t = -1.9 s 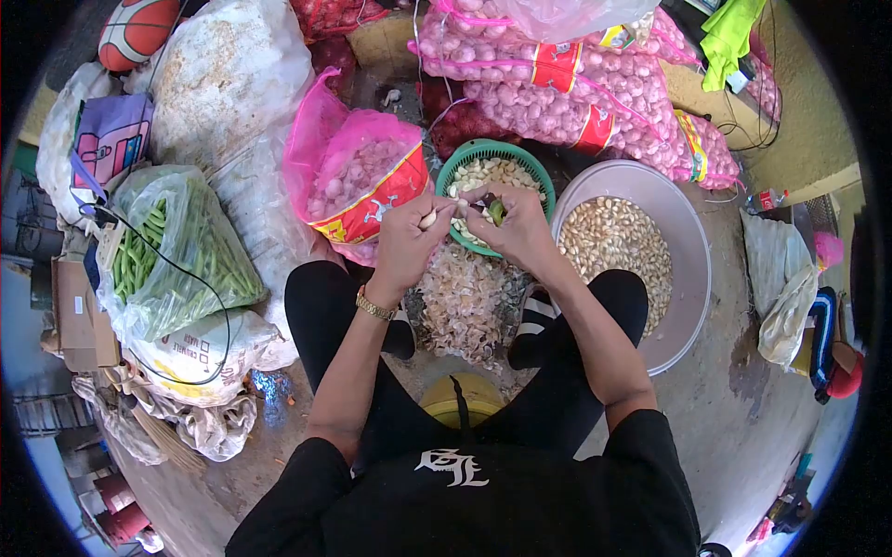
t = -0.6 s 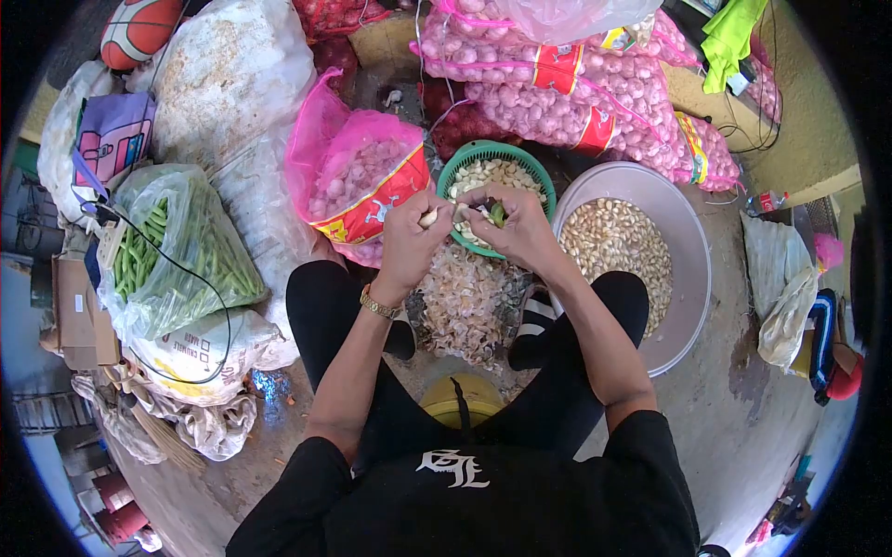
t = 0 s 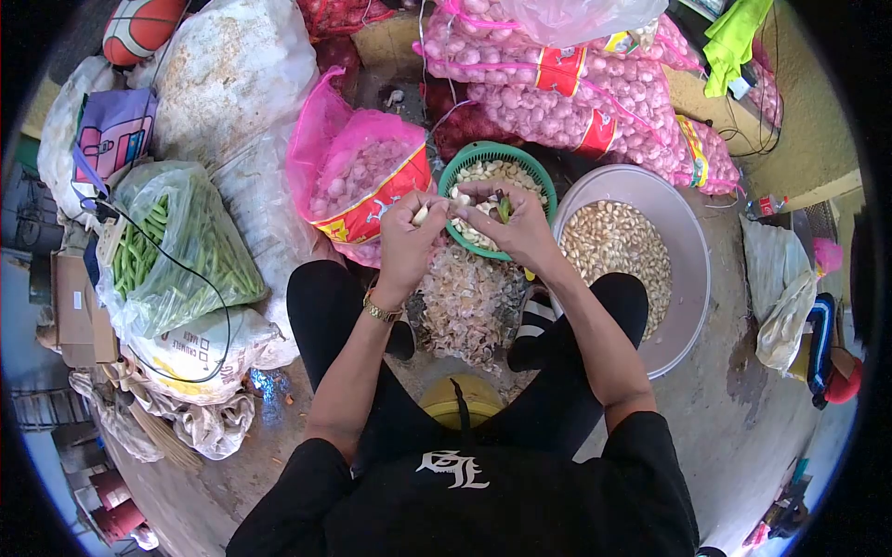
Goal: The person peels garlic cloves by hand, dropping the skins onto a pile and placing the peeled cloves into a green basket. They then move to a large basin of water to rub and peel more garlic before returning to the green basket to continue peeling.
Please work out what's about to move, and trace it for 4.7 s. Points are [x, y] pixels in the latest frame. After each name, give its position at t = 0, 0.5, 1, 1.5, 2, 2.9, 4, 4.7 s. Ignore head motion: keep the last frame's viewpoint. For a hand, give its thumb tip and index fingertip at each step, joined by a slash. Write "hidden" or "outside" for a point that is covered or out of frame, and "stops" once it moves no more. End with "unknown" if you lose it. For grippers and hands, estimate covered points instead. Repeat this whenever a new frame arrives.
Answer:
small knife with yellow-green handle: [505, 210] [511, 208] [508, 211] [530, 202] [503, 211] [512, 211] [532, 283] [494, 216]
garlic clove: [460, 199] [464, 203] [461, 202] [482, 189] hidden hidden hidden hidden
garlic clove: [420, 214] [405, 213] [417, 216] [415, 234] [421, 254] [453, 210] [458, 220] [466, 216]
garlic clove: hidden hidden hidden hidden hidden [421, 253] [425, 257] [441, 258]
left hand: [443, 203]/[449, 207] [431, 200]/[437, 203] [450, 212]/[454, 199] [440, 240]/[430, 240] [447, 272]/[429, 265] [436, 207]/[450, 210] [446, 219]/[459, 214] [452, 216]/[457, 217]
right hand: [466, 212]/[464, 192] [467, 206]/[467, 196] [466, 210]/[465, 199] [486, 200]/[484, 191] [471, 215]/[478, 201] [473, 207]/[472, 210] [462, 220]/[462, 228] [470, 214]/[480, 216]

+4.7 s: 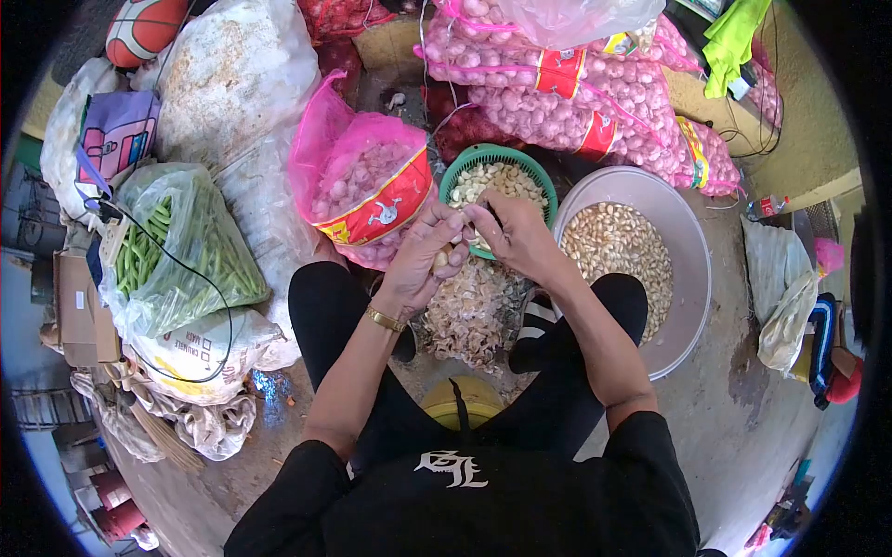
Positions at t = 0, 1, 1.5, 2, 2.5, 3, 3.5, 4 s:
small knife with yellow-green handle: [493, 217] [485, 204] [483, 205] [481, 206] [479, 207] [506, 224] [533, 241] [558, 259]
garlic clove: [466, 217] [454, 214] [459, 219] [463, 215] [458, 211] [454, 219] [442, 219] [405, 202]
garlic clove: [440, 259] hidden hidden hidden hidden hidden [432, 258] [406, 242]
left hand: [451, 217]/[456, 218] [444, 219]/[451, 208] [452, 221]/[456, 214] [455, 220]/[459, 213] [453, 218]/[459, 206] [460, 231]/[455, 207] [430, 222]/[444, 210] [389, 196]/[412, 198]
right hand: [470, 215]/[479, 217] [479, 203]/[481, 210] [468, 212]/[474, 220] [471, 205]/[475, 221] [466, 216]/[474, 214] [465, 229]/[468, 232] [460, 248]/[465, 250] [459, 281]/[466, 265]

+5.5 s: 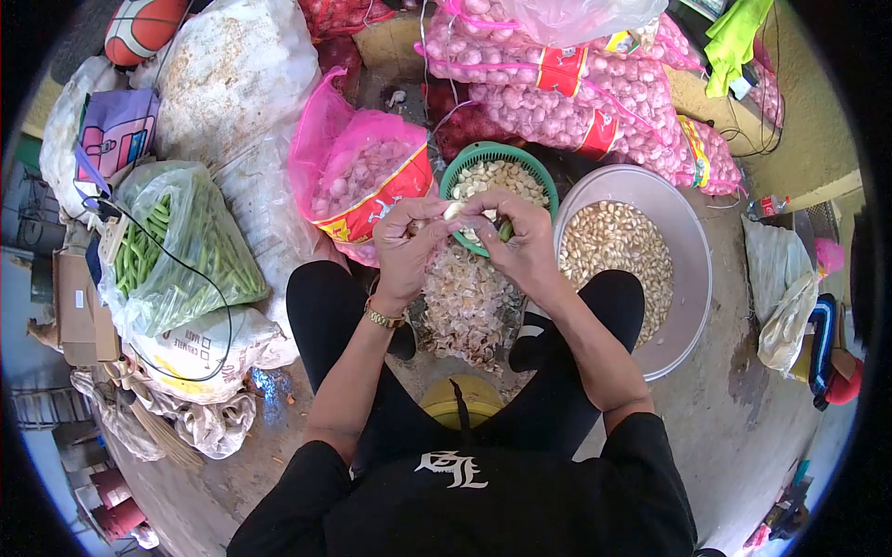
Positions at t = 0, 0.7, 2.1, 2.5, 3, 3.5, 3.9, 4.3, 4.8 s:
small knife with yellow-green handle: [505, 230] [510, 231] [519, 234] [511, 235] [526, 247] [500, 264] [597, 278] [539, 234] [503, 222]
garlic clove: [453, 210] [451, 213] [462, 229] [459, 230] [447, 212] [454, 195] hidden hidden hidden
garlic clove: hidden hidden hidden hidden hidden hidden hidden [485, 190] [459, 215]
garlic clove: hidden hidden hidden hidden [422, 253] [431, 237] [474, 209] [478, 210] [452, 240]
left hand: [452, 226]/[442, 205] [451, 223]/[449, 209] [462, 239]/[452, 211] [458, 237]/[453, 214] [432, 206]/[447, 193] [438, 193]/[451, 180] [480, 172]/[487, 177] [473, 163]/[501, 169] [448, 185]/[480, 178]
right hand: [475, 221]/[472, 210] [473, 229]/[477, 223] [476, 233]/[474, 226] [470, 229]/[477, 233] [488, 239]/[488, 234] [480, 280]/[476, 261] [517, 278]/[505, 261] [516, 232]/[515, 220] [467, 217]/[469, 211]

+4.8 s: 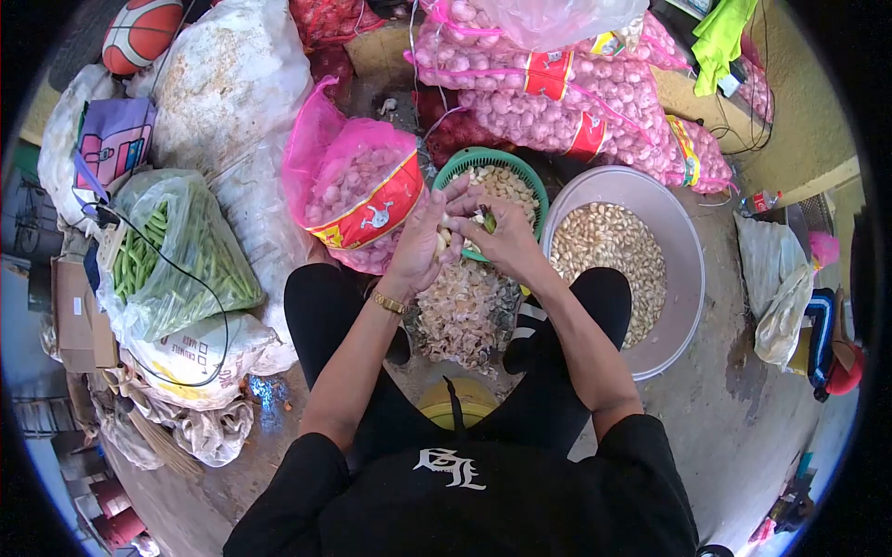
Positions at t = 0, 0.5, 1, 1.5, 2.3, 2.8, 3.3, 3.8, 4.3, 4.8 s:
small knife with yellow-green handle: [489, 223] [484, 224] [510, 269] [515, 271] [529, 278] [481, 210] hidden hidden hidden hidden
garlic clove: [446, 217] [437, 199] [431, 193] [450, 209] [451, 211] [447, 214] [447, 206] [439, 217] [447, 250] [436, 224]
left hand: [434, 188]/[466, 181] [436, 216]/[440, 204] [430, 203]/[434, 190] [448, 221]/[447, 205] [453, 220]/[450, 215] [449, 222]/[459, 211] [443, 217]/[444, 193] [438, 222]/[440, 215] [432, 233]/[450, 213] [424, 223]/[440, 216]
right hand: [454, 219]/[456, 213] [450, 216]/[448, 203] [467, 197]/[464, 204] [464, 202]/[464, 216] [462, 203]/[469, 217] [458, 210]/[465, 213] [451, 218]/[463, 216] [453, 229]/[457, 228] [460, 241]/[464, 237] [459, 244]/[462, 238]

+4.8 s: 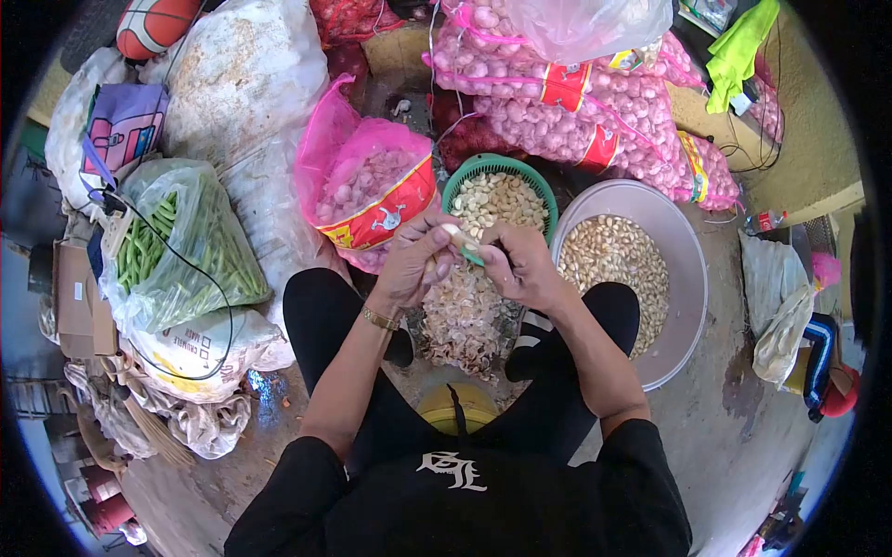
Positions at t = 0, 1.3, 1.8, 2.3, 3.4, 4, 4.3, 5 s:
small knife with yellow-green handle: hidden [505, 226] [501, 223] [510, 225] [527, 226] [504, 228] [478, 247] [481, 233]
garlic clove: [454, 233] [453, 208] [455, 214] [452, 211] [477, 213] hidden hidden hidden
garlic clove: hidden hidden hidden hidden hidden hidden [435, 229] [435, 209]
left hand: [442, 231]/[458, 224] [449, 214]/[452, 203] [454, 221]/[455, 205] [449, 216]/[450, 198] [467, 213]/[477, 203] [438, 197]/[457, 196] [418, 197]/[447, 195] [425, 214]/[432, 205]
right hand: [477, 254]/[480, 248] [474, 217]/[476, 207] [473, 213]/[478, 214] [478, 217]/[482, 211] [488, 212]/[485, 214] [467, 228]/[469, 211] [450, 245]/[450, 226] [453, 224]/[452, 211]

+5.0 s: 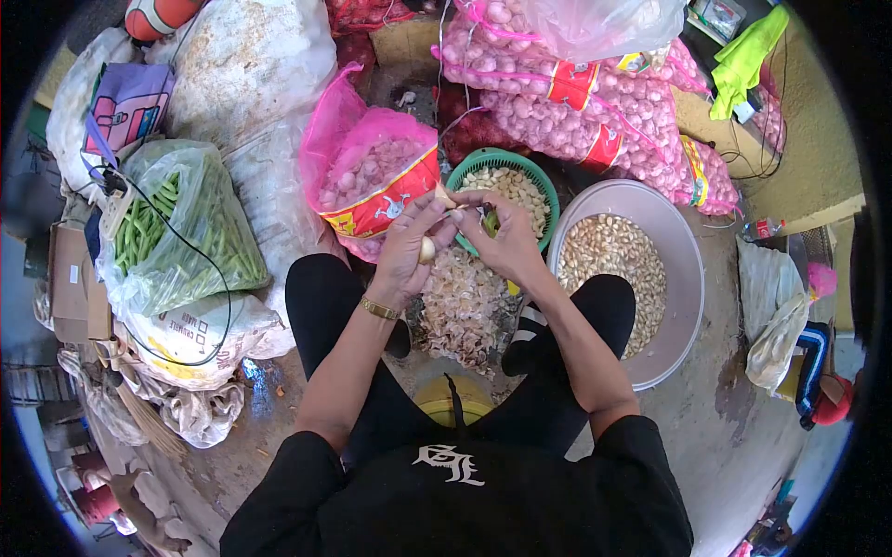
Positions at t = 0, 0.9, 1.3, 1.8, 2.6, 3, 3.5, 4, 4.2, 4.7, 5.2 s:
small knife with yellow-green handle: [491, 221] [528, 289] [530, 290] [531, 292] [492, 207] [489, 207] [483, 226] [478, 247] [470, 247] [475, 250] [494, 228]
garlic clove: [445, 196] [460, 210] [463, 209] [465, 208] [467, 211] [464, 212] [465, 208] [428, 184] [422, 186] [422, 187] [449, 197]
garlic clove: [426, 249] hidden hidden hidden hidden hidden hidden [417, 246] [411, 246] [408, 249] hidden
left hand: [435, 201]/[441, 192] [457, 216]/[461, 206] [460, 215]/[462, 209] [465, 215]/[466, 208] [461, 215]/[467, 212] [463, 218]/[471, 204] [466, 215]/[463, 203] [415, 187]/[428, 177] [409, 191]/[427, 180] [412, 196]/[421, 181] [445, 207]/[448, 194]
right hand: [463, 212]/[461, 199] [473, 201]/[469, 223] [475, 197]/[463, 222] [472, 197]/[466, 222] [473, 207]/[486, 205] [472, 210]/[480, 206] [475, 207]/[477, 218] [458, 252]/[468, 245] [456, 260]/[467, 247] [457, 257]/[458, 243] [464, 221]/[461, 207]

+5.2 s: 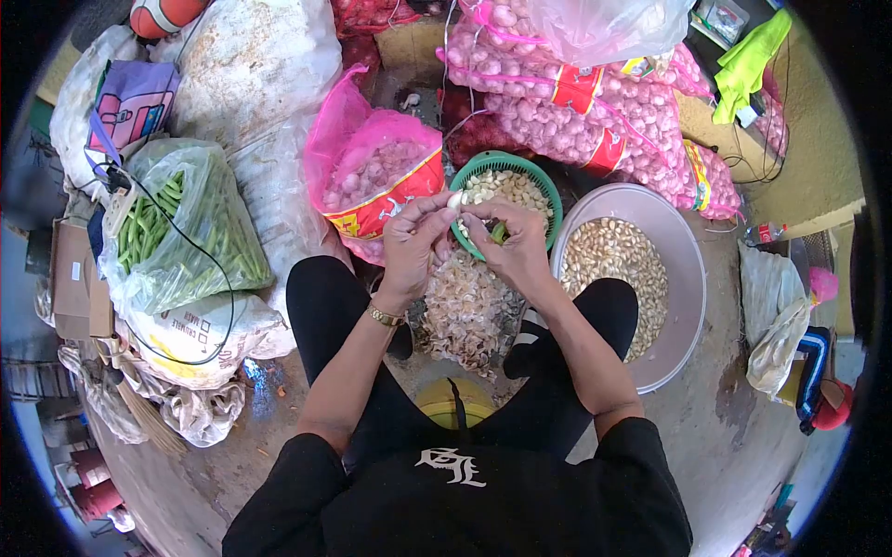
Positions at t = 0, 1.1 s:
right hand: [469, 224]/[466, 210] [464, 206]/[465, 201]

